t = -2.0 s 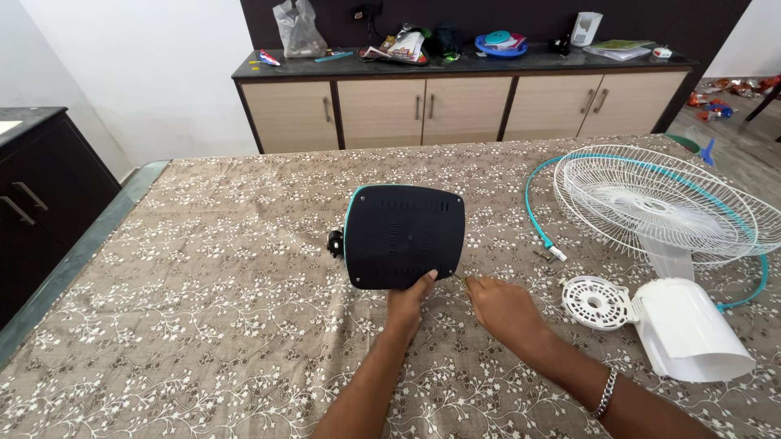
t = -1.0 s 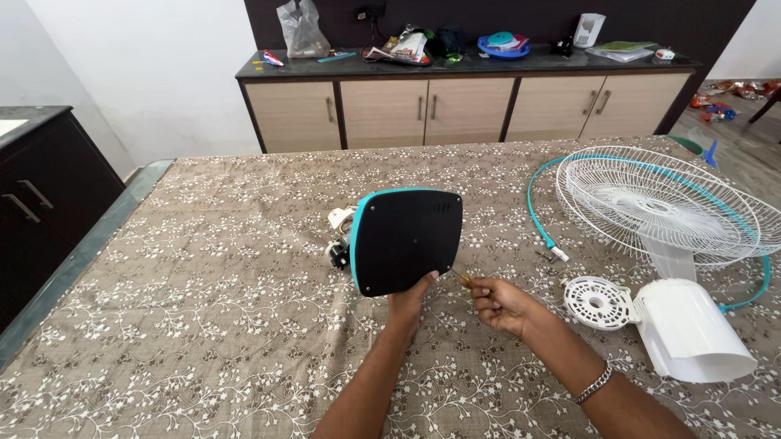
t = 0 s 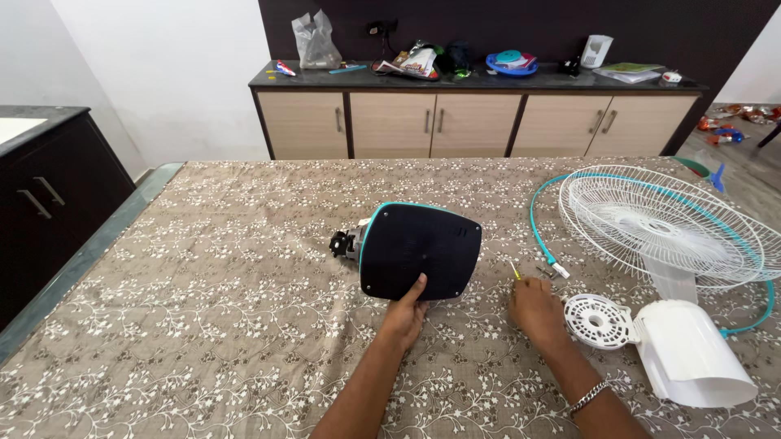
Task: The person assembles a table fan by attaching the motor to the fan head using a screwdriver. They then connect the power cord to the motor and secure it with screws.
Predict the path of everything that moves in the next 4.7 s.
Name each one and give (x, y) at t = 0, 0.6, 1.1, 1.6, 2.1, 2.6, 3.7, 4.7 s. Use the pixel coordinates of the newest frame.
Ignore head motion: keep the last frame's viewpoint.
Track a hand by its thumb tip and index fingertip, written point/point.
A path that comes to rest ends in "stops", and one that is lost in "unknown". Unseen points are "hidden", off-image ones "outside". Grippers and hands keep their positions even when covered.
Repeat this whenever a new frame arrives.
teal fan stand with black bottom: (420, 251) (434, 282) (378, 308) (355, 328) (304, 324) (302, 322) (454, 277) (459, 265)
fan motor with white bracket: (347, 244) (347, 244) (347, 244) (347, 244) (347, 244) (347, 244) (347, 244) (370, 240)
left hand: (424, 278)/(418, 276) (432, 323)/(440, 332) (321, 267)/(295, 258) (297, 246)/(313, 266) (242, 227)/(265, 256) (253, 262)/(256, 241) (411, 293)/(418, 286) (376, 272)/(375, 233)
right hand: (514, 297)/(517, 286) (464, 297)/(469, 272) (425, 344)/(426, 307) (420, 336)/(417, 332) (437, 316)/(436, 312) (423, 301)/(423, 300) (503, 266)/(510, 253) (412, 321)/(447, 274)

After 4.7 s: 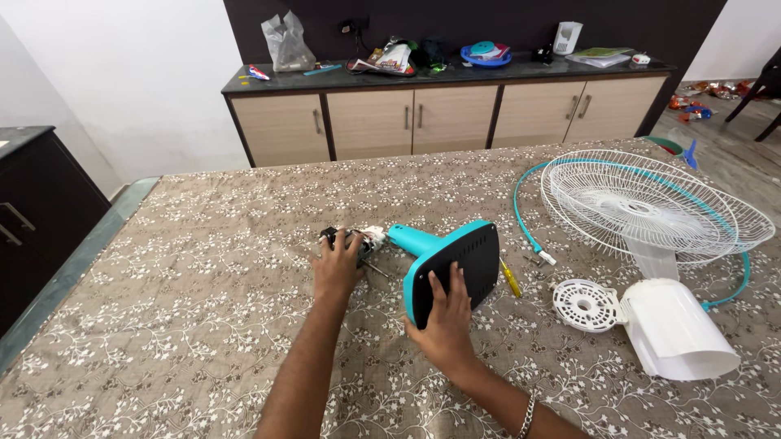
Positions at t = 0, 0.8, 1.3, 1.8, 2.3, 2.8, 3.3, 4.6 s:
teal fan stand with black bottom: (444, 262) (442, 250) (443, 243) (452, 240) (476, 278) (470, 277) (466, 277) (447, 253)
fan motor with white bracket: (351, 244) (318, 282) (308, 292) (306, 292) (323, 298) (344, 280) (326, 314) (317, 312)
left hand: (363, 274)/(359, 235) (317, 311)/(320, 265) (320, 322)/(294, 269) (325, 322)/(294, 270) (326, 318)/(308, 283) (348, 279)/(328, 265) (337, 283)/(305, 312) (336, 286)/(317, 301)
right hand: (402, 321)/(432, 272) (470, 291)/(493, 260) (468, 295)/(517, 250) (488, 273)/(505, 254) (496, 242)/(516, 223) (483, 256)/(522, 218) (474, 251)/(474, 237) (448, 231)/(463, 198)

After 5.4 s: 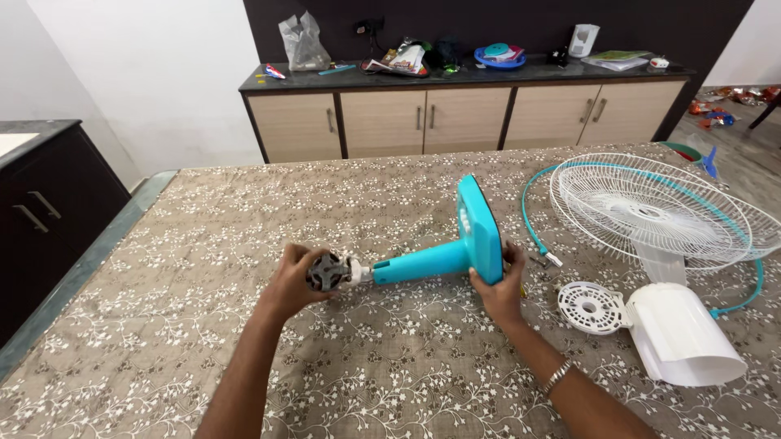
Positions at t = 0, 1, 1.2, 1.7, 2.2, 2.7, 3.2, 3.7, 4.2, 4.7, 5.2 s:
fan motor with white bracket: (326, 272) (324, 308) (326, 308) (326, 311) (314, 303) (314, 303) (314, 303) (319, 298) (322, 299) (318, 302) (317, 306)
left hand: (336, 298)/(328, 252) (326, 339)/(328, 283) (327, 336)/(328, 284) (312, 340)/(334, 282) (391, 296)/(391, 253) (392, 289)/(395, 264) (400, 295)/(392, 254) (365, 314)/(347, 268) (359, 316)/(350, 293) (365, 320)/(352, 274) (365, 323)/(349, 276)
right hand: (472, 270)/(512, 242) (485, 287)/(501, 267) (488, 300)/(510, 282) (496, 307)/(513, 285) (489, 300)/(501, 288) (467, 269)/(507, 217) (493, 318)/(522, 269) (434, 336)/(440, 297) (417, 287)/(453, 251) (421, 272)/(447, 251) (420, 269)/(447, 248)

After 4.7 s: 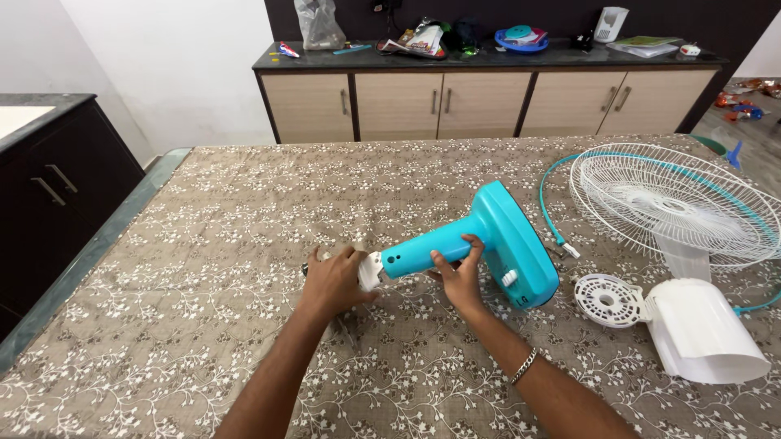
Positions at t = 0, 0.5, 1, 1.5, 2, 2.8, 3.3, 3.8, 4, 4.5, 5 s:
teal fan stand with black bottom: (478, 235) (479, 233) (480, 246) (473, 237) (465, 244) (489, 227) (488, 209) (505, 234) (497, 232) (488, 222) (471, 212)
fan motor with white bracket: (332, 280) (331, 285) (334, 287) (329, 290) (317, 307) (343, 305) (340, 300) (341, 303) stops
left hand: (377, 301)/(365, 255) (376, 304)/(362, 256) (380, 297)/(357, 256) (375, 301)/(356, 255) (358, 307)/(340, 268) (381, 299)/(358, 256) (379, 303)/(366, 268) (380, 305)/(362, 266) (383, 304)/(364, 260) (382, 304)/(366, 268) (380, 303)/(362, 257)
right hand: (435, 256)/(462, 237) (434, 253)/(462, 233) (429, 260)/(460, 242) (421, 258)/(448, 238) (408, 266)/(437, 245) (419, 254)/(462, 233) (433, 243)/(474, 215) (446, 242)/(491, 231) (437, 243)/(481, 230) (430, 241)/(471, 221) (414, 249)/(449, 223)

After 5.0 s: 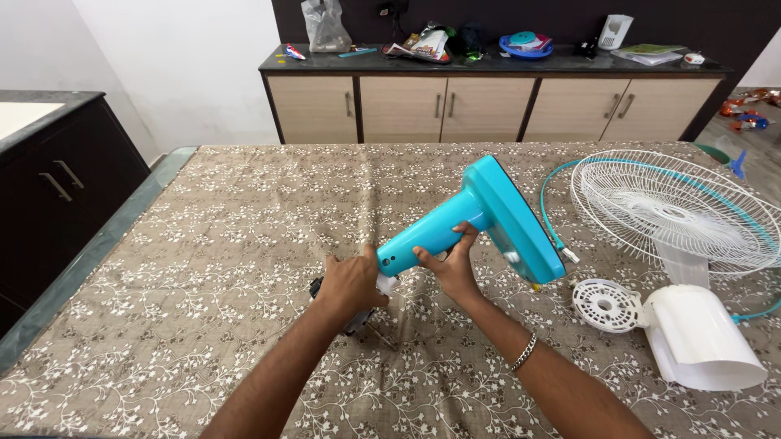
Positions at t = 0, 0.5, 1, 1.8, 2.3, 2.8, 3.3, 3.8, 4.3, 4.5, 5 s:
teal fan stand with black bottom: (476, 213) (463, 199) (459, 211) (476, 233) (488, 247) (488, 245) (462, 216) (447, 213) stops
fan motor with white bracket: (348, 306) (348, 312) (345, 312) (346, 313) (349, 311) (349, 314) stops
bolt with white knob: (570, 255) (570, 255) (570, 255) (568, 253) (567, 253) (571, 243) (554, 245) (527, 287) (397, 333) (391, 331) (381, 335)
left hand: (383, 304)/(366, 257) (386, 308)/(368, 252) (398, 270)/(370, 252) (397, 276)/(378, 256) (405, 279)/(388, 259) (402, 279)/(386, 258) (393, 268)/(367, 240) (383, 267)/(355, 249) (384, 265)/(355, 248) (386, 267)/(355, 245) (385, 246)/(368, 232)
right hand: (417, 250)/(453, 225) (410, 244)/(441, 206) (409, 245)/(439, 214) (542, 260)/(531, 250) (563, 244)/(577, 238) (566, 244)/(571, 240) (564, 214)/(552, 233) (507, 279)/(517, 283) (374, 378)/(393, 327) (375, 357)/(389, 322) (392, 326)/(382, 319)

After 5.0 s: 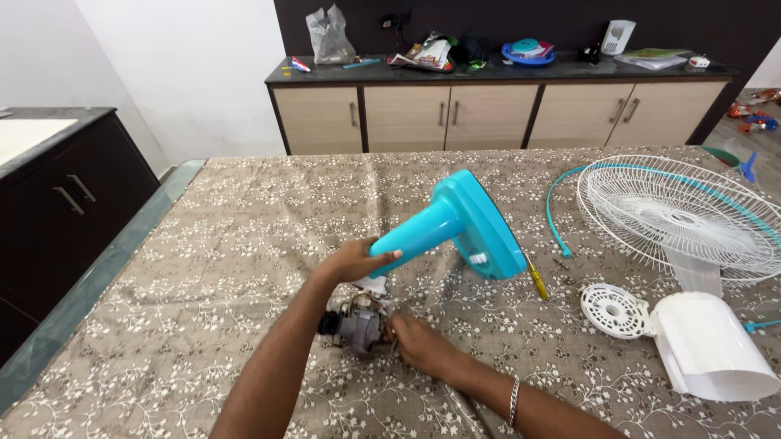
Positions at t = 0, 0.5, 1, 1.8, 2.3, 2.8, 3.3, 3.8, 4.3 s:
teal fan stand with black bottom: (454, 219) (457, 184) (422, 188) (381, 211) (355, 222) (361, 217) (360, 216) (373, 217) (374, 216)
fan motor with white bracket: (359, 329) (407, 321) (434, 325) (470, 336) (468, 341) (459, 352) stops
bolt with white knob: (394, 345) (454, 315) (482, 316) hidden hidden hidden hidden hidden hidden
left hand: (397, 256)/(379, 242) (404, 232)/(387, 226) (396, 250)/(399, 253) (405, 276)/(402, 264) (395, 281)/(401, 277) (399, 289)/(400, 278) (406, 294)/(404, 281) stops
right hand: (405, 336)/(394, 329) (451, 308)/(445, 298) (466, 314)/(477, 309) (492, 309)/(480, 306) (471, 302)/(467, 272) (419, 331)/(437, 290) (424, 331)/(442, 287) (426, 336)/(448, 304) (426, 335)/(440, 293)

